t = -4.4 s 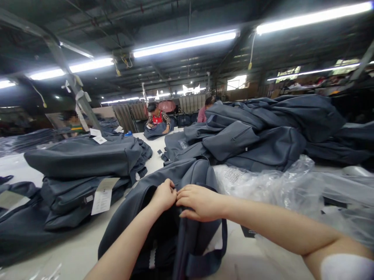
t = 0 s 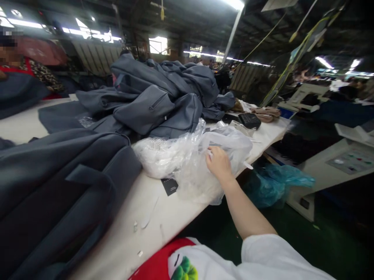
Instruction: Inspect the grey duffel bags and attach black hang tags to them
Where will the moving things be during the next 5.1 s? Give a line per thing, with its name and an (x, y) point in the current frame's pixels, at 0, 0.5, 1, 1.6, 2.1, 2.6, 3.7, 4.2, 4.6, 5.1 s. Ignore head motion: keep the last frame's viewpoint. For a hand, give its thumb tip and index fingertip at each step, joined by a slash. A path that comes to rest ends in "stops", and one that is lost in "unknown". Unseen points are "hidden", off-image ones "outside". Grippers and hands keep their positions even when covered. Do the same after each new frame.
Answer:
black hang tag: (170, 186) (170, 186) (170, 186) (170, 186) (170, 186) hidden (140, 207) (135, 213) (143, 217) (143, 224)
white printed tag card: hidden hidden (157, 178) (133, 184) (153, 192) (163, 202) (155, 207) (155, 207) (151, 218) (150, 229)
right hand: (207, 156)/(206, 152) (171, 189)/(172, 184) (174, 184)/(173, 183) (163, 197)/(153, 194) (172, 198)/(167, 198) (179, 204)/(174, 205) (156, 205)/(154, 207) (157, 205)/(152, 206) (154, 212)/(143, 216) (149, 208)/(145, 209)

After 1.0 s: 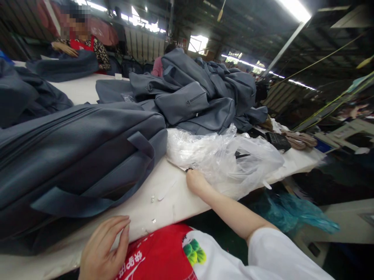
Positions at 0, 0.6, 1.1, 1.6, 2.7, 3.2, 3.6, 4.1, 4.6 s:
black hang tag: (188, 174) (188, 174) (188, 174) hidden (169, 182) (167, 185) (172, 191) (173, 195) (168, 209)
white printed tag card: (178, 166) (167, 162) (181, 174) (187, 186) (179, 187) (182, 187) (178, 194) (177, 202) (178, 213)
left hand: (126, 230)/(129, 225) (124, 213)/(133, 206) (161, 196)/(155, 184) unknown
right hand: (192, 176)/(190, 175) (190, 181)/(182, 175) (198, 185)/(193, 184) (202, 193)/(196, 191) (181, 186)/(178, 187) (184, 186)/(178, 185) (182, 190)/(172, 190) (182, 185)/(177, 184) (177, 158)/(175, 166)

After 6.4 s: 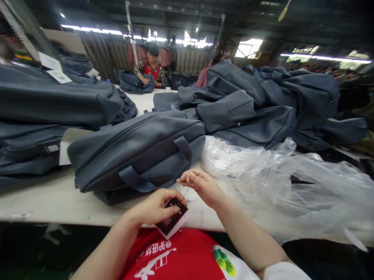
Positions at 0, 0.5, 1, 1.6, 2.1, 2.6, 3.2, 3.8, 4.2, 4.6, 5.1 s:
grey duffel bag: (140, 156) (140, 156) (144, 154) (141, 159) (150, 139) (138, 152) (148, 156) (148, 155) (146, 156) (153, 156) (149, 165)
black hang tag: (171, 216) (98, 246) (101, 196) hidden hidden (125, 188) (137, 182) (147, 177) (148, 193) (121, 200) (122, 192)
white printed tag card: (177, 225) (102, 245) (89, 198) hidden hidden (135, 185) (140, 182) (142, 172) (142, 183) (103, 230) (103, 230)
left hand: (181, 210)/(186, 206) (103, 213)/(110, 218) (94, 173)/(103, 167) (107, 174)/(112, 164) unknown
right hand: (188, 175)/(188, 182) (132, 211)/(131, 208) (115, 164)/(95, 157) (105, 149)/(117, 154) (131, 161)/(140, 160) (137, 187)/(127, 175) (130, 238)/(120, 208) (150, 176)/(147, 168) (156, 185)/(153, 182) (171, 223)/(164, 211) (155, 160)/(131, 138)

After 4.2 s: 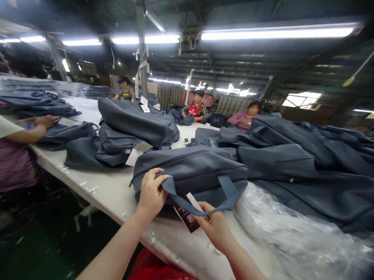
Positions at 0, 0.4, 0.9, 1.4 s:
grey duffel bag: (190, 180) (192, 182) (186, 189) (197, 181)
black hang tag: (187, 217) (163, 212) (166, 205) (168, 199)
white printed tag card: (195, 204) (161, 230) (161, 230) (154, 211)
left hand: (170, 181)/(170, 175) (181, 184)/(171, 163) (171, 210)/(175, 189) (160, 226)/(163, 209)
right hand: (196, 212)/(192, 207) (205, 264)/(197, 246) (198, 187)/(186, 161) (209, 165)/(200, 160)

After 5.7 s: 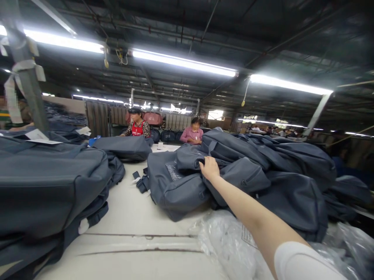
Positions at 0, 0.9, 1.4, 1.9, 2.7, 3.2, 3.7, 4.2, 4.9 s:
grey duffel bag with clear pocket: (178, 180) (166, 270) outside hidden outside hidden hidden hidden hidden
right hand: (199, 166)/(203, 159) outside outside unknown

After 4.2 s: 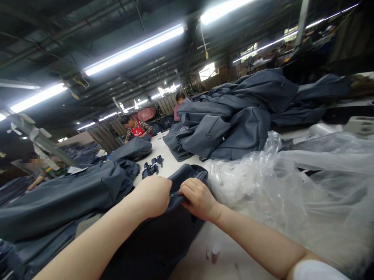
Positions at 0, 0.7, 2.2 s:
grey duffel bag with clear pocket: (158, 226) (140, 238) (131, 253)
left hand: (168, 194)/(166, 198) (155, 187)/(156, 186) (101, 271)/(96, 229)
right hand: (180, 197)/(180, 197) (174, 200)/(177, 197) outside/(127, 277)

